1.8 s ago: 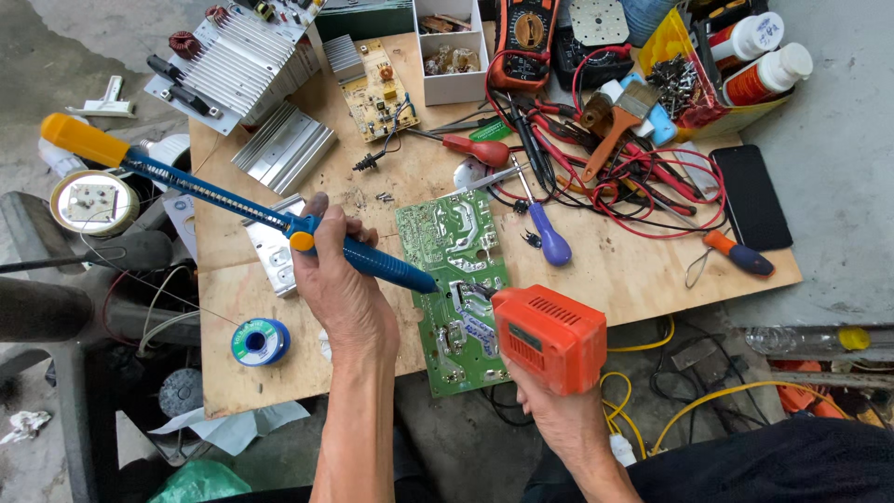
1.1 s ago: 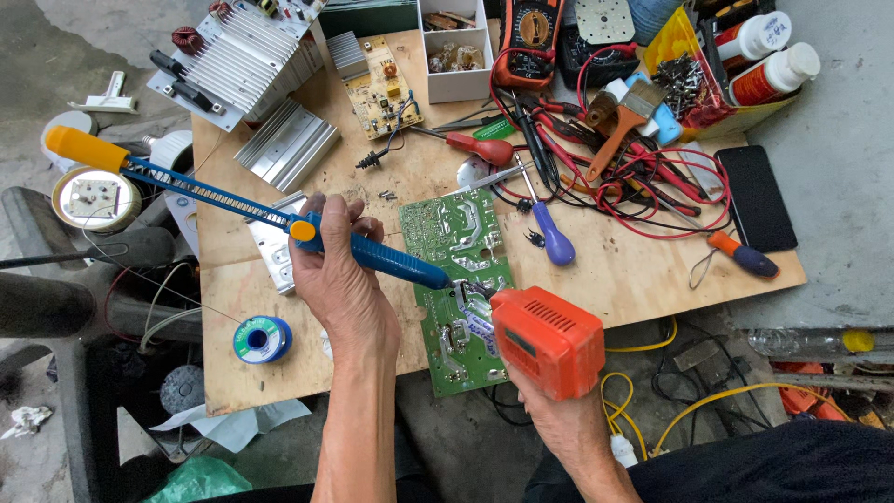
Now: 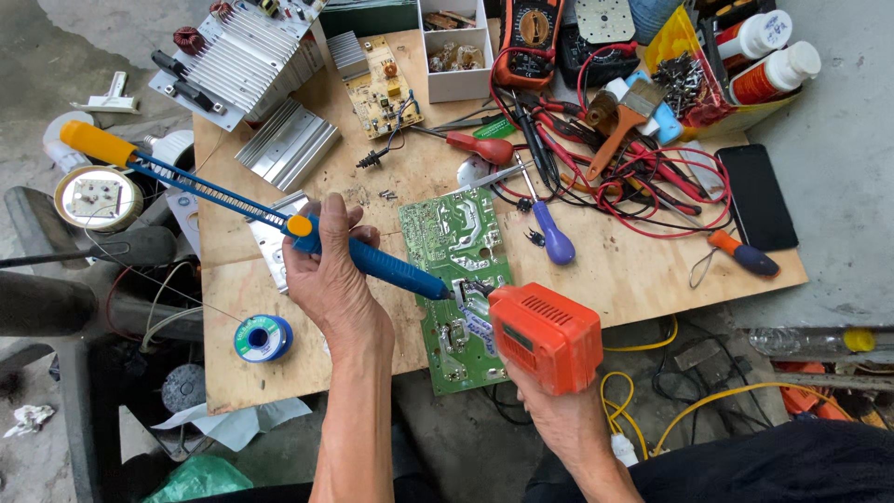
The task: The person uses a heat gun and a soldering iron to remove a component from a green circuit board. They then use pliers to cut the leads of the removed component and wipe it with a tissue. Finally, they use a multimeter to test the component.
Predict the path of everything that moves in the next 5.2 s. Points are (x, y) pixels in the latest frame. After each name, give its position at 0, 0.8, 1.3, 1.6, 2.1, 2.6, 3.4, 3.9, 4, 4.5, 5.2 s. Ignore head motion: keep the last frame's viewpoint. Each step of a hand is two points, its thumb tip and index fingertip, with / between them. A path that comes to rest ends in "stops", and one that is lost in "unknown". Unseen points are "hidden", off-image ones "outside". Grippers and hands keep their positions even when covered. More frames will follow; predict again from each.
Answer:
blue desoldering pump with yellow plunger: (299, 231) (315, 211) (299, 214) (311, 219) (328, 225) (338, 216) (361, 204) (363, 204) (364, 202) stops
left hand: (331, 200)/(315, 208) (350, 189)/(330, 191) (330, 181)/(322, 186) (341, 180)/(340, 201) (359, 184)/(356, 200) (327, 197)/(360, 195) (385, 172)/(377, 180) (388, 172)/(381, 177) (389, 171)/(382, 177) (395, 171)/(386, 178) (397, 171)/(387, 176)
right hand: (502, 353)/(513, 327) (498, 349)/(501, 301) (496, 346)/(499, 304) (501, 353)/(506, 302) (507, 357)/(517, 361) (509, 353)/(518, 379) (511, 355)/(516, 369) (510, 358)/(513, 370) (509, 354)/(517, 380) (510, 355)/(518, 384) (510, 354)/(514, 376)

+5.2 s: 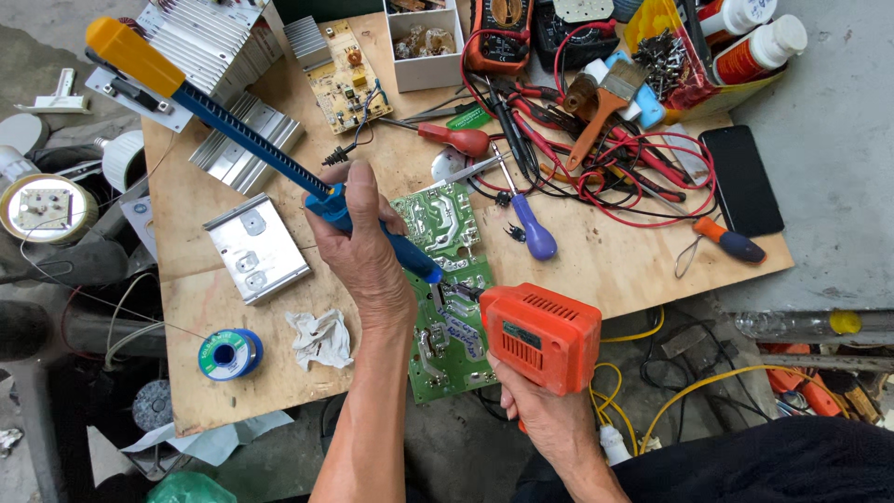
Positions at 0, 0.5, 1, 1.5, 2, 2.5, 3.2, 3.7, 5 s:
blue desoldering pump with yellow plunger: (331, 204) (333, 204) (350, 199) (303, 200) (305, 216) (325, 205) stops
orange soldering gun: (542, 335) (543, 335) (542, 335) (626, 348) (626, 307) (594, 282) stops
green circuit board: (446, 293) (446, 293) (446, 293) (446, 293) (446, 293) (446, 293) (469, 268) (519, 277) (540, 273)
left hand: (358, 172)/(349, 176) (360, 172)/(352, 177) (381, 166)/(372, 171) (325, 161)/(314, 157) (326, 237)/(285, 205) (382, 311)/(360, 274) (424, 322)/(469, 319) (492, 316)/(479, 266) (522, 301)/(513, 269)
right hand: (493, 357)/(499, 379) (493, 357)/(504, 387) (494, 356)/(497, 377) (551, 349)/(551, 353) (612, 343)/(652, 320) (592, 327)/(638, 289) (471, 370)/(495, 312) (575, 345)/(532, 323) (607, 341)/(552, 312)

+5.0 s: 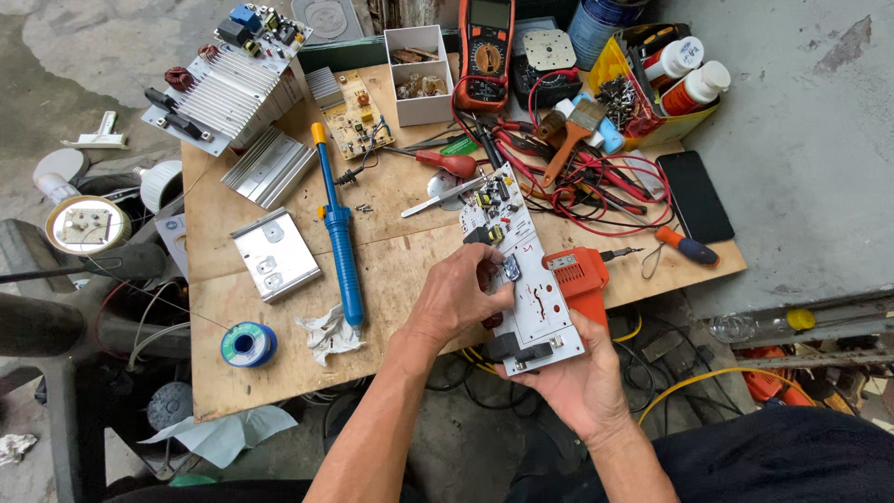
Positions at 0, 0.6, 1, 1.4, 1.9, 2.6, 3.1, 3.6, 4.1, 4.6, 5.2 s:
orange soldering gun: (576, 274) (576, 274) (576, 274) (576, 274) (576, 274) (576, 274) (576, 274) (576, 274) (576, 274) (564, 283) (669, 295)
green circuit board: (521, 270) (515, 277) (456, 298) (431, 319) (425, 315) (441, 311) (435, 323) (423, 316) (436, 287) (435, 278) (436, 292)
left hand: (505, 290)/(497, 265) (500, 293)/(490, 268) (472, 327)/(447, 300) (442, 342)/(433, 317) (423, 355)/(404, 334) (425, 358)/(423, 356) (427, 380)/(434, 375) (414, 378)/(420, 371) (409, 335)/(394, 311) (509, 333)/(425, 290) (452, 391)/(412, 296)
right hand: (574, 315)/(531, 298) (566, 317)/(530, 316) (477, 377)/(485, 337) (448, 402)/(470, 346) (447, 413)/(470, 324) (465, 394)/(469, 316) (507, 388)/(471, 326) (484, 407)/(476, 315) (455, 367)/(477, 309) (563, 320)/(603, 289) (593, 324)/(591, 292)

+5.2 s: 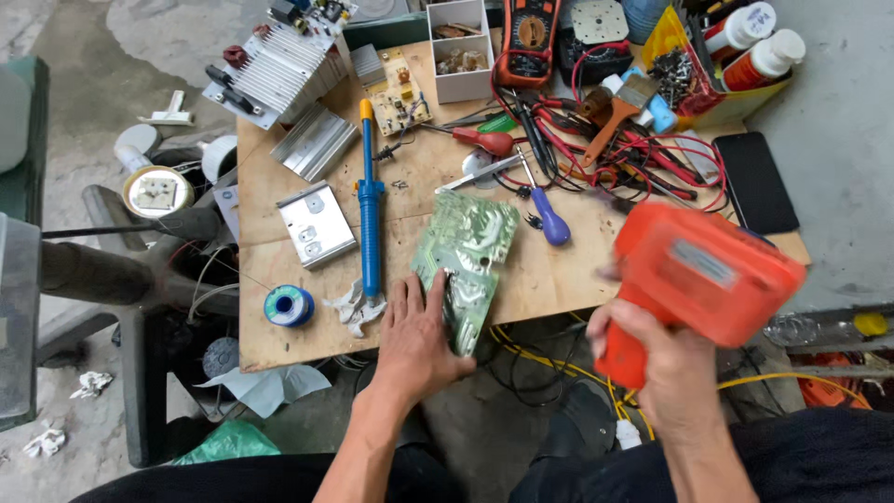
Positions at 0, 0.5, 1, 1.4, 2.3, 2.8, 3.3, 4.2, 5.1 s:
orange soldering gun: (698, 275) (560, 315) (550, 326) (558, 326) (548, 340) (542, 346) (540, 339) (529, 313) (508, 301)
green circuit board: (462, 267) (443, 289) (450, 289) (450, 286) (448, 323) (449, 324) (439, 321) stops
left hand: (473, 363)/(438, 269) (406, 360)/(388, 359) (419, 352)/(400, 352) (423, 355)/(397, 352) (363, 369)/(371, 359) (362, 369)/(379, 362) (402, 355)/(344, 357) (410, 360)/(344, 357) (413, 363)/(345, 358)
right hand: (615, 302)/(616, 270) (512, 342)/(515, 348) (506, 354)/(507, 364) (513, 351)/(518, 360) (515, 372)/(507, 376) (511, 373)/(505, 383) (508, 370)/(505, 377) (503, 350)/(501, 362) (486, 343)/(504, 375)

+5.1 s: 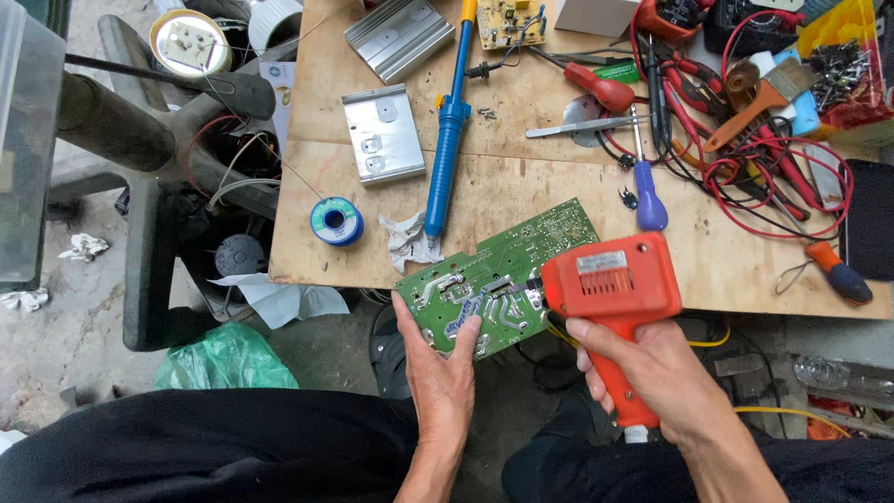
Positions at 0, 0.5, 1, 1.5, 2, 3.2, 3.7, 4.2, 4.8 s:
orange soldering gun: (612, 285) (719, 237) (654, 327) (636, 321) (634, 317) (666, 322) (644, 320) (674, 295) (643, 328)
left hand: (473, 321)/(393, 294) (472, 316)/(388, 292) (469, 312)/(438, 308) (468, 311)/(444, 304) (469, 309)/(444, 300) (467, 309)/(444, 304) (470, 307)/(429, 296) (468, 307)/(428, 299) (468, 310)/(446, 304)
right hand: (570, 323)/(582, 362) (657, 265)/(637, 275) (600, 351)/(594, 385) (585, 344)/(586, 375) (584, 344)/(585, 377) (613, 350)/(603, 360) (595, 345)/(591, 362) (619, 318)/(605, 326) (595, 354)/(589, 386)

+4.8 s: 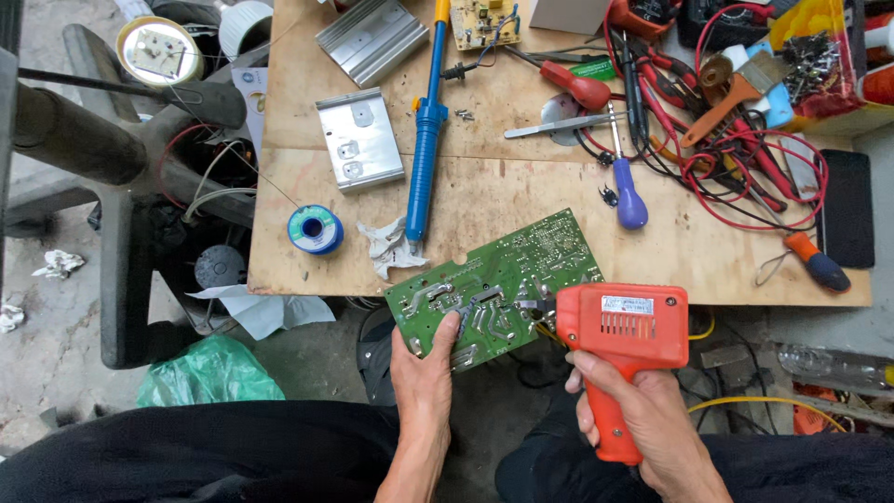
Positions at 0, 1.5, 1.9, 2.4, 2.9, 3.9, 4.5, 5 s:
orange soldering gun: (624, 327) (623, 322) (622, 322) (621, 311) (724, 289) (636, 333) (639, 326) (649, 356)
left hand: (450, 316)/(429, 310) (450, 316)/(426, 307) (449, 316)/(425, 306) (451, 315)/(426, 311) (455, 319)/(430, 309) (457, 319)/(426, 309) (455, 315)/(413, 303) (453, 310)/(390, 285)
right hand: (578, 355)/(573, 387) (579, 347)/(569, 356) (571, 346)/(574, 381) (574, 338)/(567, 351) (645, 322)/(632, 308) (590, 355)/(578, 365) (596, 347)/(576, 356) (588, 380)/(595, 387)

